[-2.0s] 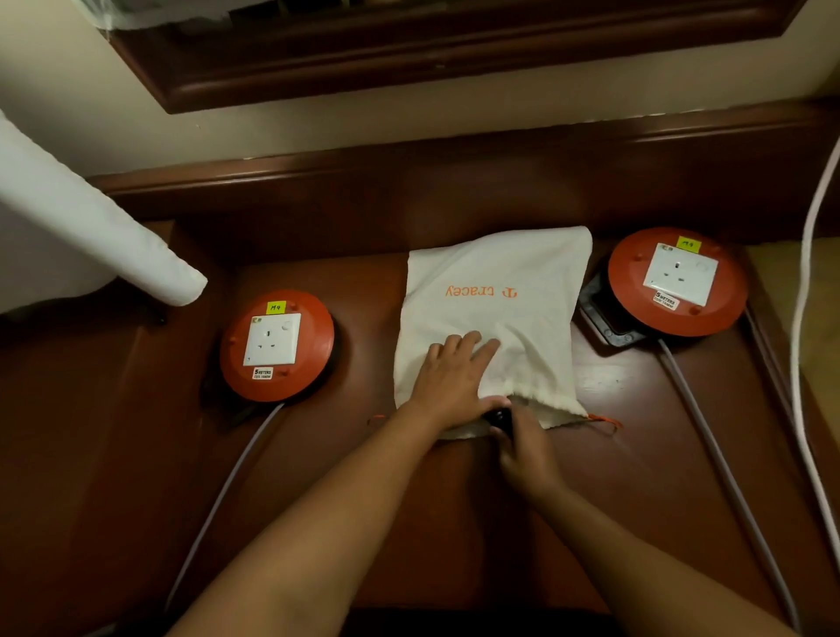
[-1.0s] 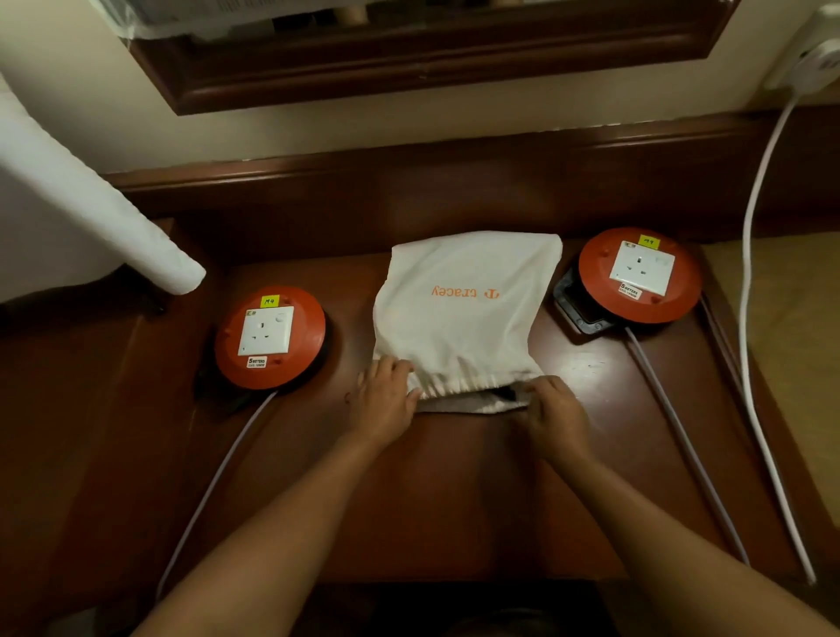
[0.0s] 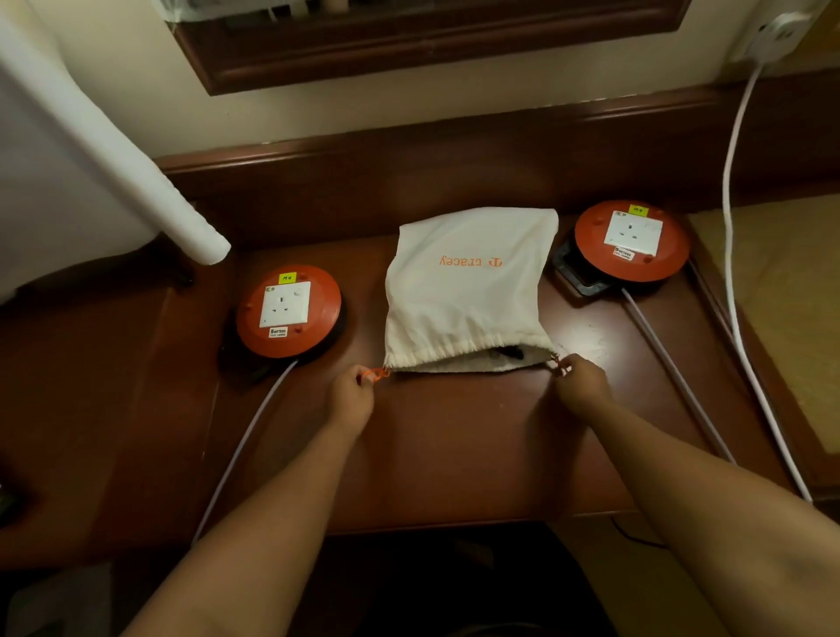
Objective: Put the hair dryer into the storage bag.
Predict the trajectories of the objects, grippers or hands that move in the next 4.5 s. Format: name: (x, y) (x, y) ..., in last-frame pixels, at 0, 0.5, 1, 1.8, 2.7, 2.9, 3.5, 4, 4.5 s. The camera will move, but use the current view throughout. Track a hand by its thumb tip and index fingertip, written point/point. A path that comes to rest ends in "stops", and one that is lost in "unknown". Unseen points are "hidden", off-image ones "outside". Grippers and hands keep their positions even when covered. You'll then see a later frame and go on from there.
white drawstring storage bag: (469, 290) (466, 293) (465, 302) (467, 302) (468, 304) (466, 307) stops
left hand: (367, 380)/(373, 385) (315, 376)/(319, 375) (300, 401)/(303, 397) (345, 386)/(310, 354) (341, 395)/(346, 388) (331, 406)/(331, 400) (374, 414)/(367, 383) (396, 399)/(394, 386) (384, 387)/(381, 392)
right hand: (560, 376)/(558, 369) (608, 371)/(606, 373) (625, 388)/(627, 409) (542, 387)/(552, 358) (579, 398)/(580, 373) (604, 399)/(605, 391) (550, 404)/(560, 376) (525, 400)/(530, 383) (545, 395)/(537, 394)

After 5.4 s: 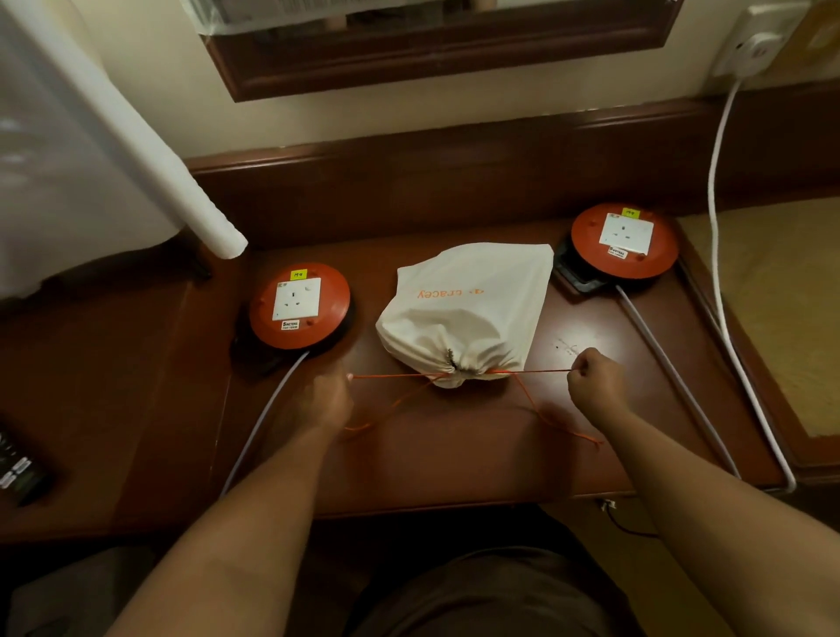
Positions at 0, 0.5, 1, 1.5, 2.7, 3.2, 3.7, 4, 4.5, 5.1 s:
white drawstring storage bag: (469, 311) (469, 311) (468, 313) (466, 316) (476, 328) (476, 328) (481, 329) (481, 334) stops
left hand: (343, 376)/(341, 376) (422, 401)/(410, 366) (419, 389)/(422, 395) (380, 396)/(387, 400) (339, 403)/(338, 394) (430, 408)/(429, 407) (369, 410)/(373, 395) (349, 410)/(350, 404) (395, 421)/(384, 401) (445, 407)/(446, 413)
right hand: (585, 373)/(574, 373) (525, 373)/(526, 379) (519, 387)/(520, 402) (580, 389)/(578, 396) (574, 399)/(561, 403) (538, 402)/(538, 410) (556, 391)/(549, 398) (554, 395)/(547, 399) (564, 416)/(554, 390) (540, 402)/(543, 414)

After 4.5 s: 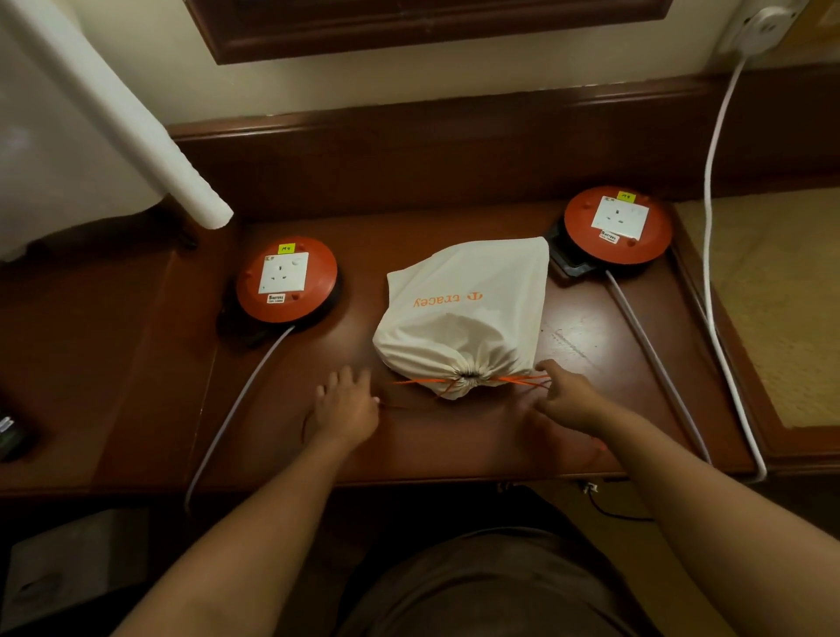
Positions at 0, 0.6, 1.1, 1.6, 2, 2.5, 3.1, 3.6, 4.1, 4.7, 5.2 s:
left hand: (375, 396)/(365, 376) (424, 384)/(426, 390) (401, 380)/(403, 381) (427, 429)/(434, 431) (404, 386)/(445, 398) (382, 373)/(388, 367) (431, 261)/(451, 277) (450, 226)/(464, 228) (458, 226)/(466, 223) (465, 229)/(457, 222) (451, 246)/(444, 231)
right hand: (540, 397)/(534, 372) (517, 382)/(521, 394) (514, 384)/(520, 399) (528, 418)/(520, 412) (516, 379)/(498, 390) (534, 374)/(532, 373) (524, 256)/(501, 263) (497, 224)/(485, 232) (484, 231)/(485, 234) (489, 230)/(484, 230) (493, 239)/(487, 246)

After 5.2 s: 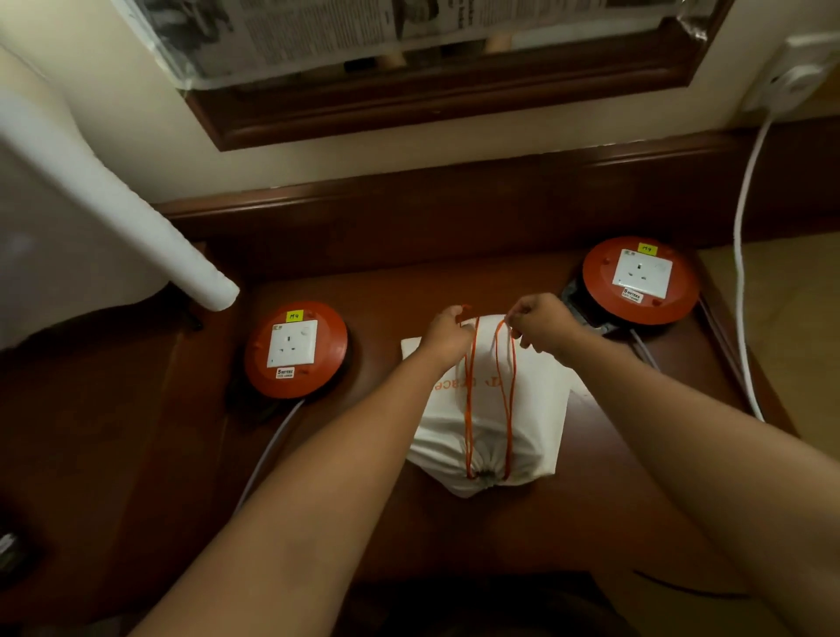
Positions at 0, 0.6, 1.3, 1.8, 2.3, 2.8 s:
white drawstring storage bag: (484, 401) (485, 409) (488, 400) (474, 357) (461, 318) (457, 309)
left hand: (468, 323)/(458, 302) (442, 394)/(437, 375) (427, 419)/(393, 404) (423, 388)/(394, 386) (415, 343)/(386, 341) (407, 333)/(380, 328)
right hand: (513, 316)/(506, 323) (553, 385)/(546, 391) (539, 406)/(537, 390) (521, 353)/(523, 341) (508, 320)/(508, 307) (501, 313)/(499, 303)

